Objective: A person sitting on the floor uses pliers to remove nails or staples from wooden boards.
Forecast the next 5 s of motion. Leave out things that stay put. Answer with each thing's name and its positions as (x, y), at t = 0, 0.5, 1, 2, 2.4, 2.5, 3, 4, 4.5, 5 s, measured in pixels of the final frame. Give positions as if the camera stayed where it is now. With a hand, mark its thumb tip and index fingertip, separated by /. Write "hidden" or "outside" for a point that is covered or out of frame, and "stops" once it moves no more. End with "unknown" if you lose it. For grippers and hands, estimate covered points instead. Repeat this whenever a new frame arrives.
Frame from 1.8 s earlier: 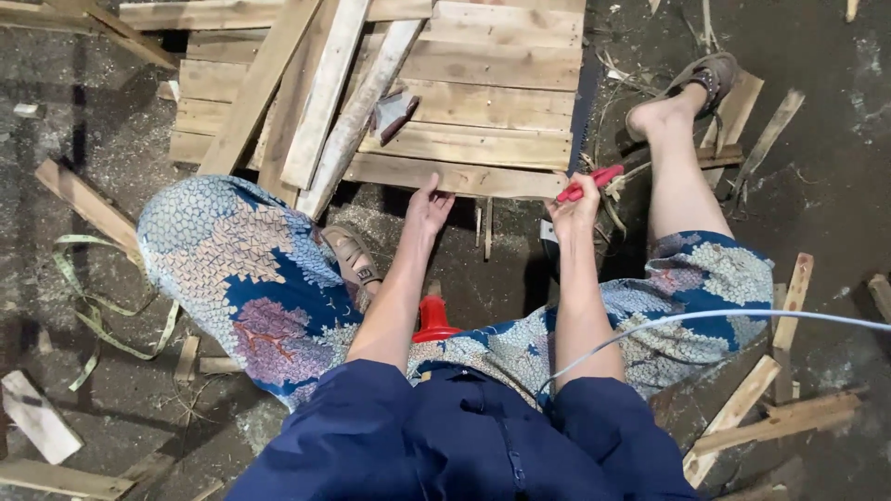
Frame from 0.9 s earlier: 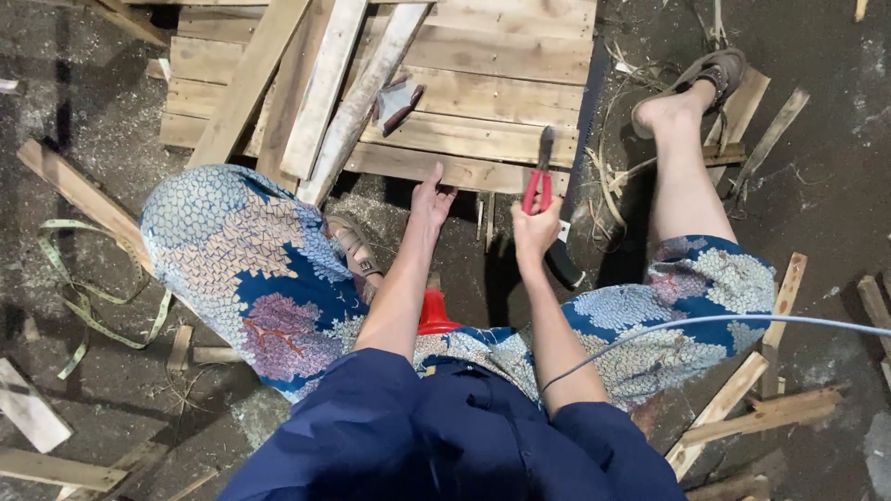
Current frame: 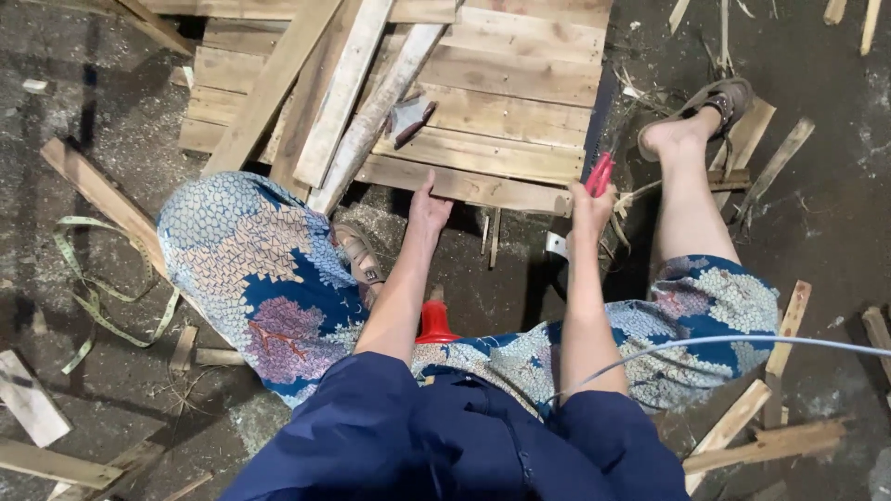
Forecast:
red-handled pliers: (604, 164) (606, 155) (543, 175) (526, 158) (531, 175) (542, 184) (543, 191) (523, 183) (522, 200) (529, 185)
left hand: (435, 167)/(436, 173) (429, 172)/(432, 175) (429, 175)/(430, 178) (430, 176)/(430, 186) (432, 172)/(425, 187) (421, 171)/(397, 191) (478, 176)/(481, 148) (455, 214)/(463, 163) (445, 214)/(461, 163) (447, 215)/(459, 163)
right hand: (569, 180)/(587, 181) (574, 172)/(586, 171) (515, 200)/(543, 202) (506, 192)/(543, 163) (505, 212)/(538, 207) (518, 215)/(548, 215) (522, 224)/(544, 224) (512, 228)/(534, 213) (512, 225)/(538, 210) (522, 216)/(536, 221)

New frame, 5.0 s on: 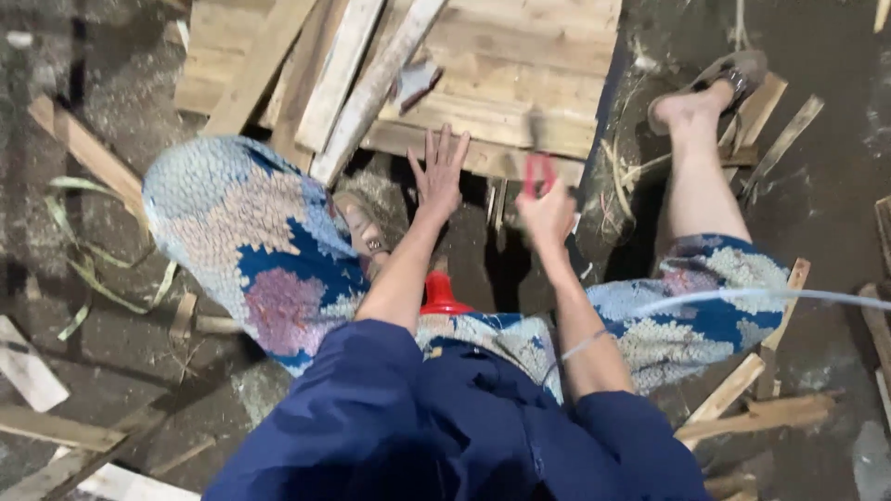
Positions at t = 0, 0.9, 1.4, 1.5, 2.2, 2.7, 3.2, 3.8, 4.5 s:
red-handled pliers: (537, 157) (620, 148) (605, 134) (595, 129) (541, 166) (540, 164) (524, 162) (491, 188) (476, 198)
left hand: (451, 187)/(465, 133) (467, 165)/(449, 170) (458, 140)/(438, 121) (481, 138)/(472, 105) (488, 151)/(483, 115) (481, 187)/(474, 146) (483, 192)/(474, 154) (494, 132)/(496, 141) (467, 149)/(471, 154)
right hand: (529, 189)/(542, 195) (585, 153)/(596, 158) (568, 150)/(589, 146) (562, 157)/(589, 147) (523, 203)/(556, 200) (534, 204)/(555, 194) (506, 198)/(494, 197) (478, 213)/(478, 208) (475, 229)/(483, 210)

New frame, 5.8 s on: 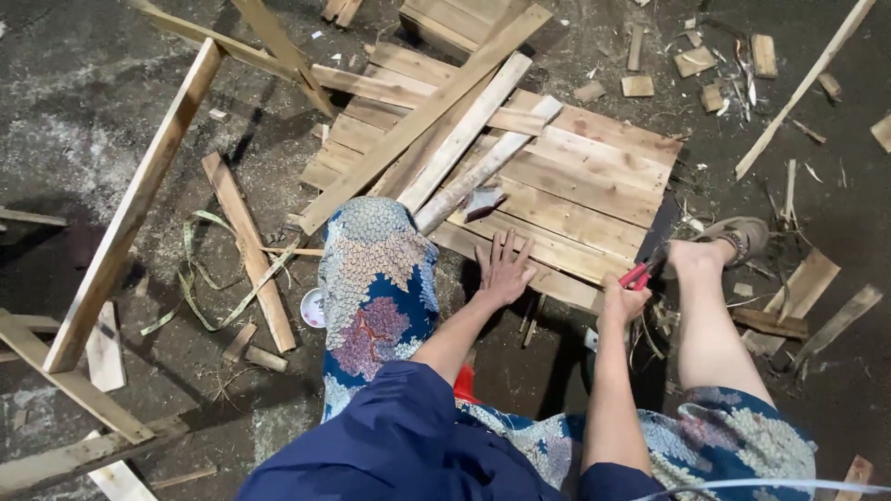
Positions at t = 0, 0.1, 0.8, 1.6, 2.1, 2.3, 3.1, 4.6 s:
red-handled pliers: (640, 270) (639, 270) (636, 275) (597, 276) (564, 297) (571, 295) (556, 291) (653, 285)
left hand: (537, 270)/(533, 239) (537, 270)/(533, 240) (552, 264)/(549, 230) (540, 268)/(542, 241) (529, 269)/(534, 245) (528, 270)/(533, 245) (528, 271)/(532, 246) (541, 287)/(545, 270)
right hand: (606, 276)/(631, 285) (604, 276)/(629, 286) (605, 276)/(623, 289) (573, 296)/(608, 283) (548, 328)/(573, 320) (551, 311)/(575, 305) (550, 317)/(571, 315) (617, 290)/(630, 302)

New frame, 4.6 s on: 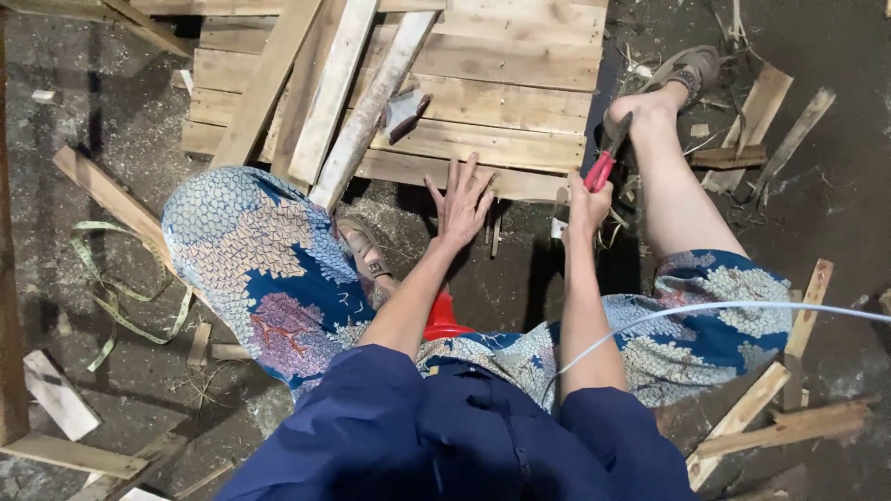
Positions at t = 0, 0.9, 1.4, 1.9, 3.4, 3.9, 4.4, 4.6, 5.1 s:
red-handled pliers: (606, 157) (610, 144) (608, 139) (535, 153) (601, 186) (557, 179) (522, 192) (518, 196) (514, 187)
left hand: (493, 195)/(492, 175) (487, 163)/(481, 132) (489, 166)/(483, 133) (491, 166)/(484, 131) (474, 185)/(470, 195) (482, 177)/(481, 189) (469, 177)/(462, 191) stops
right hand: (570, 174)/(586, 183) (574, 162)/(589, 169) (577, 162)/(602, 169) (507, 183)/(543, 182) (567, 198)/(578, 209) (526, 205)/(548, 207) (517, 229)/(536, 219) (515, 233)/(536, 221) (512, 225)/(533, 215)

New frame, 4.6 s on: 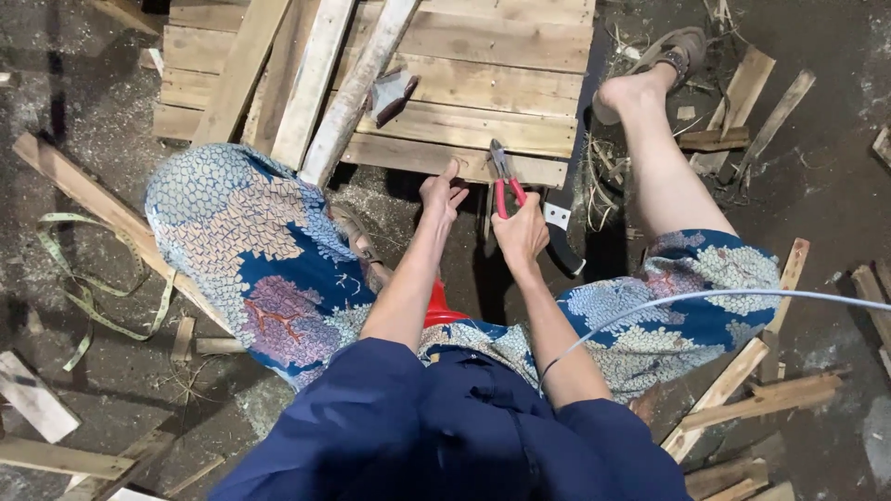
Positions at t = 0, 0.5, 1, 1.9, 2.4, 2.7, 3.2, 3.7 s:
red-handled pliers: (503, 178) (499, 168) (497, 176) (500, 176) (551, 155) (557, 164) (595, 166) (561, 171)
left hand: (455, 161)/(447, 173) (459, 159)/(450, 171) (461, 159)/(451, 171) (457, 161)/(447, 173) (471, 165)/(466, 155) (481, 170)/(480, 161) (481, 162)/(476, 165) (441, 162)/(435, 178)
right hand: (501, 216)/(521, 204) (497, 208)/(518, 197) (501, 199)/(524, 196) (492, 206)/(524, 203) (516, 177)/(533, 181) (544, 176)/(559, 166) (570, 182)/(583, 182) (537, 177)/(557, 191)

